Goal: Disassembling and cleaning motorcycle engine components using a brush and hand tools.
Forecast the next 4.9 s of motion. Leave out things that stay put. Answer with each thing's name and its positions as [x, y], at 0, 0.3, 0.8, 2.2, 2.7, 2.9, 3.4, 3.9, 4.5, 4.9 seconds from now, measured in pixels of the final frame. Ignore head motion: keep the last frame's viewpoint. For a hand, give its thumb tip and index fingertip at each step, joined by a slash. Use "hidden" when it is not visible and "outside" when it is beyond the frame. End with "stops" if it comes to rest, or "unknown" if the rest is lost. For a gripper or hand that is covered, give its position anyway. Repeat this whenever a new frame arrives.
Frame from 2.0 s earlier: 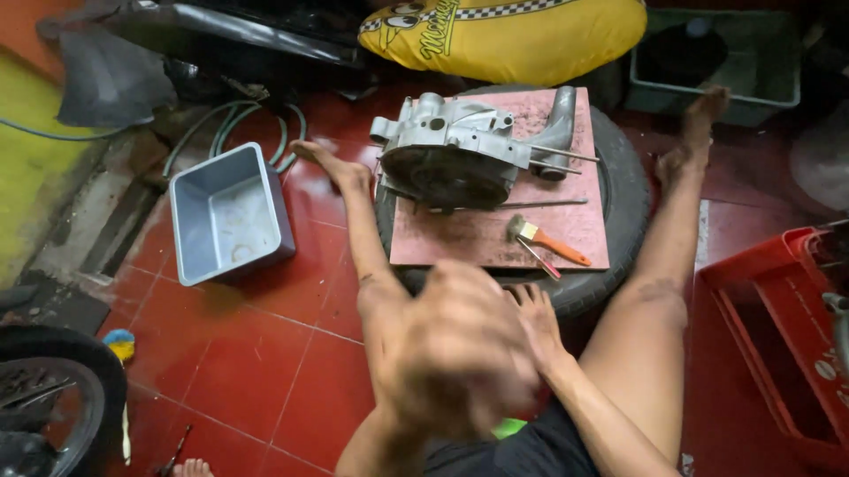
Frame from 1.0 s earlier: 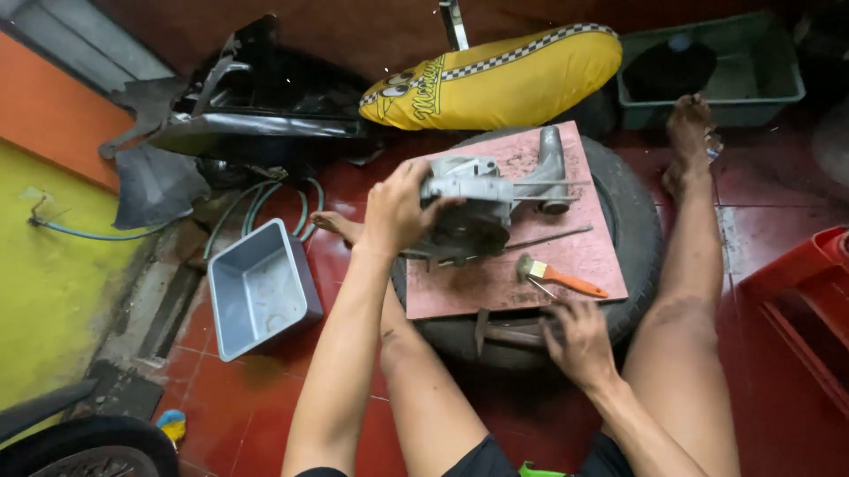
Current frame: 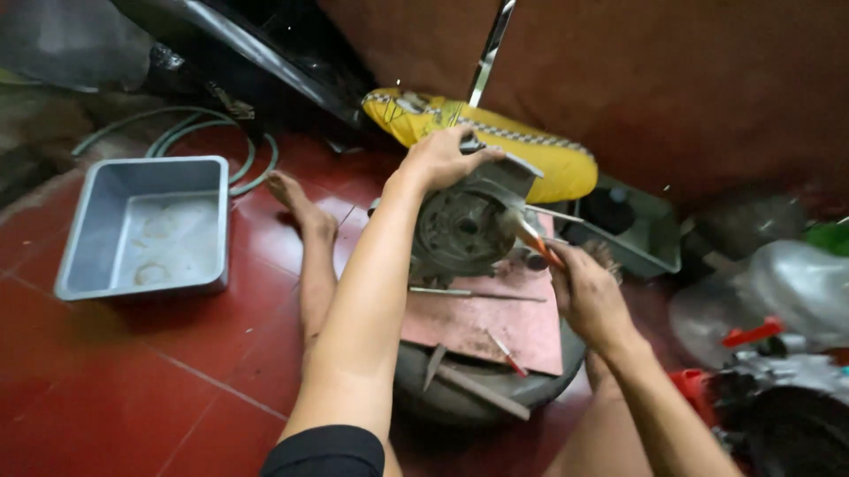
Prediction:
grey metal engine crankcase: [471, 219] [469, 214] [491, 207] [481, 208] [476, 212] [478, 218] [483, 211] [476, 205] [467, 198] [462, 200]
orange-handled paintbrush: [533, 237] [500, 190] [472, 188] [450, 228] [519, 270] [496, 277] [466, 298] [514, 273] [458, 272] [461, 273]
left hand: [499, 152]/[474, 151] [493, 143]/[468, 150] [498, 149]/[473, 148] [496, 153]/[460, 138] [502, 158]/[466, 152] [500, 160]/[464, 143] [501, 159]/[469, 148] [497, 150]/[462, 146] [491, 146]/[461, 140] [495, 149]/[454, 148]
right hand: [552, 267]/[546, 245] [521, 205]/[502, 184] [508, 213]/[496, 183] [459, 252]/[465, 228] [528, 287]/[527, 269] [504, 296]/[513, 279] [487, 303]/[483, 295] [520, 270]/[523, 275] [444, 256]/[442, 244] [439, 256]/[438, 247]

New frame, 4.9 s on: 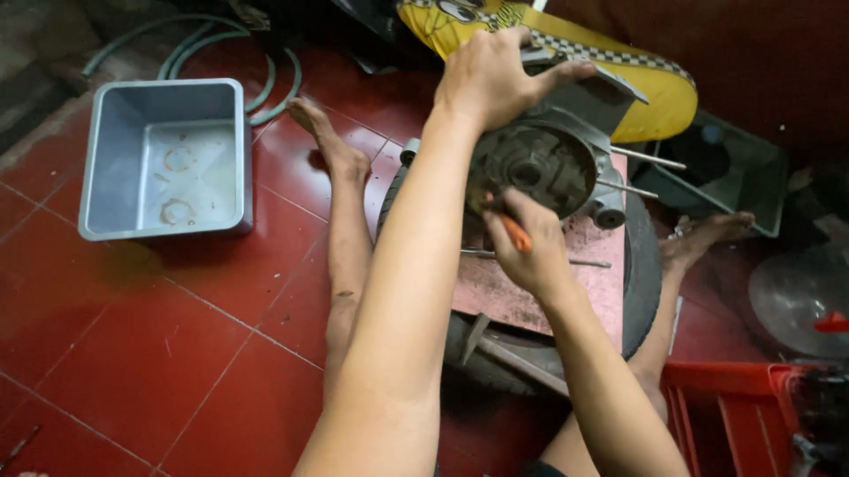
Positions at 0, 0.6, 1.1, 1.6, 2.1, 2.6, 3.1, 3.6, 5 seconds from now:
orange-handled paintbrush: [508, 225] [602, 181] [596, 212] [542, 275] [565, 264] [636, 215] [652, 212] [666, 212] [686, 219]
left hand: [589, 70]/[524, 65] [583, 69]/[508, 50] [554, 41]/[507, 50] [538, 33]/[505, 39] [540, 29]/[507, 48] [542, 30]/[516, 42] [538, 24]/[511, 37] [538, 25]/[506, 43] [545, 55]/[510, 60]
right hand: [490, 217]/[489, 205] [585, 182]/[579, 176] [581, 212]/[578, 198] [541, 274]/[527, 265] [569, 259]/[556, 261] [632, 205]/[636, 188] [634, 209]/[639, 204] [656, 206]/[642, 208] [684, 203]/[664, 213]

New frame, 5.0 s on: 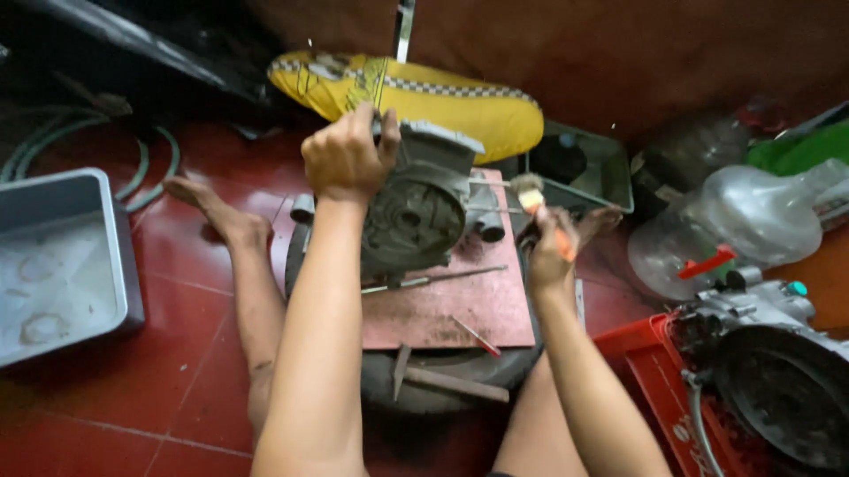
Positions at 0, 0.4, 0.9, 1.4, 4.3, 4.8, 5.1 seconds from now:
grey metal engine crankcase: [414, 201] [415, 207] [420, 202] [424, 195] [399, 145] [425, 207] [432, 211]
orange-handled paintbrush: [547, 219] [554, 220] [549, 229] [511, 248] [451, 259] [444, 312] [520, 262]
left hand: [398, 113]/[374, 120] [398, 116]/[377, 120] [386, 105]/[371, 116] [391, 102]/[376, 111] [354, 34]/[327, 56] [395, 113]/[378, 124] [411, 124]/[393, 134]
right hand: [541, 206]/[531, 218] [543, 208]/[531, 219] [546, 221]/[534, 227] [507, 244]/[502, 236] [447, 255]/[439, 247] [434, 319]/[429, 301] [521, 300]/[508, 263]

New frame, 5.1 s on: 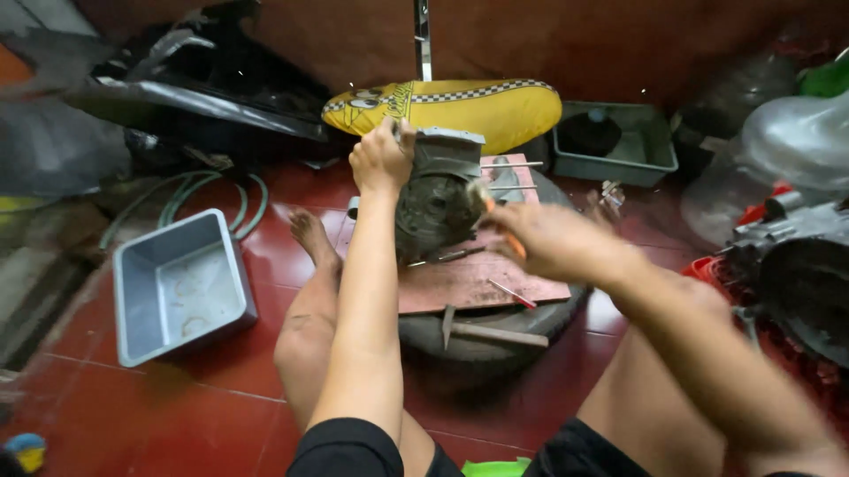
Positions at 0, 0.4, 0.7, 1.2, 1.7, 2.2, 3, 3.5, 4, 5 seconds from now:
grey metal engine crankcase: [438, 196] [441, 208] [443, 204] [460, 189] [466, 196] [465, 189] [460, 196] [456, 193] [475, 190] [454, 186]
orange-handled paintbrush: [497, 219] [486, 222] [467, 227] [476, 225] [399, 255] [431, 272] [400, 267] [478, 231] [591, 188] [364, 161]
left hand: [405, 126]/[397, 138] [421, 150]/[409, 156] [432, 159]/[419, 164] [435, 190]/[417, 182] [435, 189]/[415, 187] [440, 198]/[421, 182] [431, 206]/[415, 186] [414, 202]/[411, 185] [458, 182]/[441, 148] [412, 163]/[404, 161]
right hand: [502, 249]/[490, 221] [482, 250]/[478, 223] [472, 243]/[460, 221] [463, 229]/[470, 218] [407, 270]/[398, 264] [434, 288]/[427, 281] [397, 273]/[402, 269] [462, 230]/[470, 229] [576, 171]/[566, 169] [470, 156]/[475, 154]

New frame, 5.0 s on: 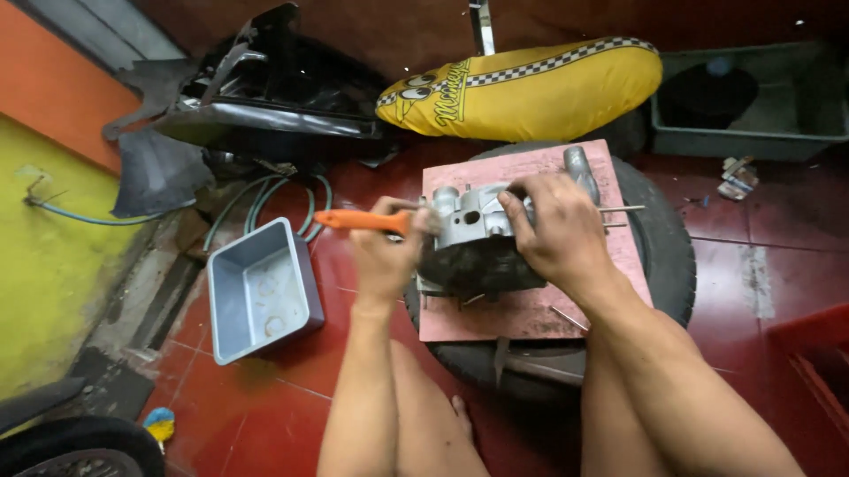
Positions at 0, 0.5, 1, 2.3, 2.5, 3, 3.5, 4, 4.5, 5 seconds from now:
grey metal engine crankcase: [488, 236] [505, 238] [502, 233] [492, 240] [490, 236] [491, 242] [467, 246] [469, 245] [432, 265] [420, 266]
orange-handled paintbrush: [378, 221] [437, 209] [451, 208] [377, 231] [397, 209] [403, 190] [372, 217] [370, 227] [361, 274] [372, 275]
left hand: [434, 215]/[426, 213] [483, 211]/[470, 206] [484, 213]/[476, 207] [432, 231]/[420, 232] [451, 223]/[437, 218] [461, 203]/[448, 200] [411, 253]/[396, 255] [412, 240]/[406, 233] [392, 284]/[389, 286] [392, 287]/[390, 292]
right hand: [505, 198]/[512, 192] [502, 209]/[507, 207] [503, 213]/[506, 205] [503, 212]/[507, 206] [502, 214]/[504, 206] [500, 219]/[502, 208] [500, 231]/[502, 220] [499, 218]/[501, 207] [488, 231]/[485, 223] [488, 236]/[484, 227]

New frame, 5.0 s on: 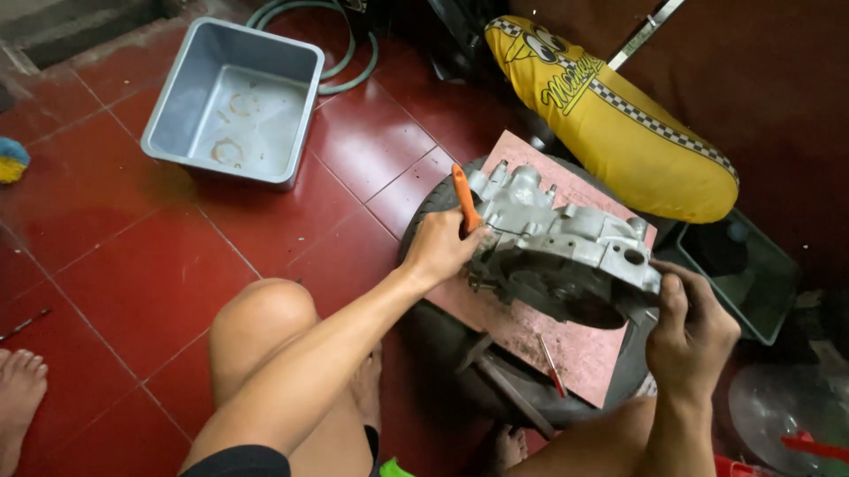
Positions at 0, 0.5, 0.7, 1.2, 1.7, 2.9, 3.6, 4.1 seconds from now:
grey metal engine crankcase: [564, 252] [574, 216] [578, 207] [562, 257] [567, 233] [648, 203] [702, 215] [702, 199]
orange-handled paintbrush: [467, 205] [492, 127] [511, 114] [536, 130] [545, 135] [680, 217] [743, 302] [775, 297]
left hand: [483, 234]/[471, 234] [527, 150]/[511, 148] [537, 136]/[526, 133] [549, 145]/[534, 145] [542, 153]/[532, 150] [682, 247]/[676, 235] [677, 307]/[700, 276] [692, 305]/[704, 263]
right hand: [671, 282]/[661, 266] [676, 274]/[664, 255] [667, 273]/[654, 254] [646, 349]/[629, 321] [643, 326]/[636, 304] [676, 253]/[681, 237] [732, 296]/[727, 266] [748, 291]/[758, 281]

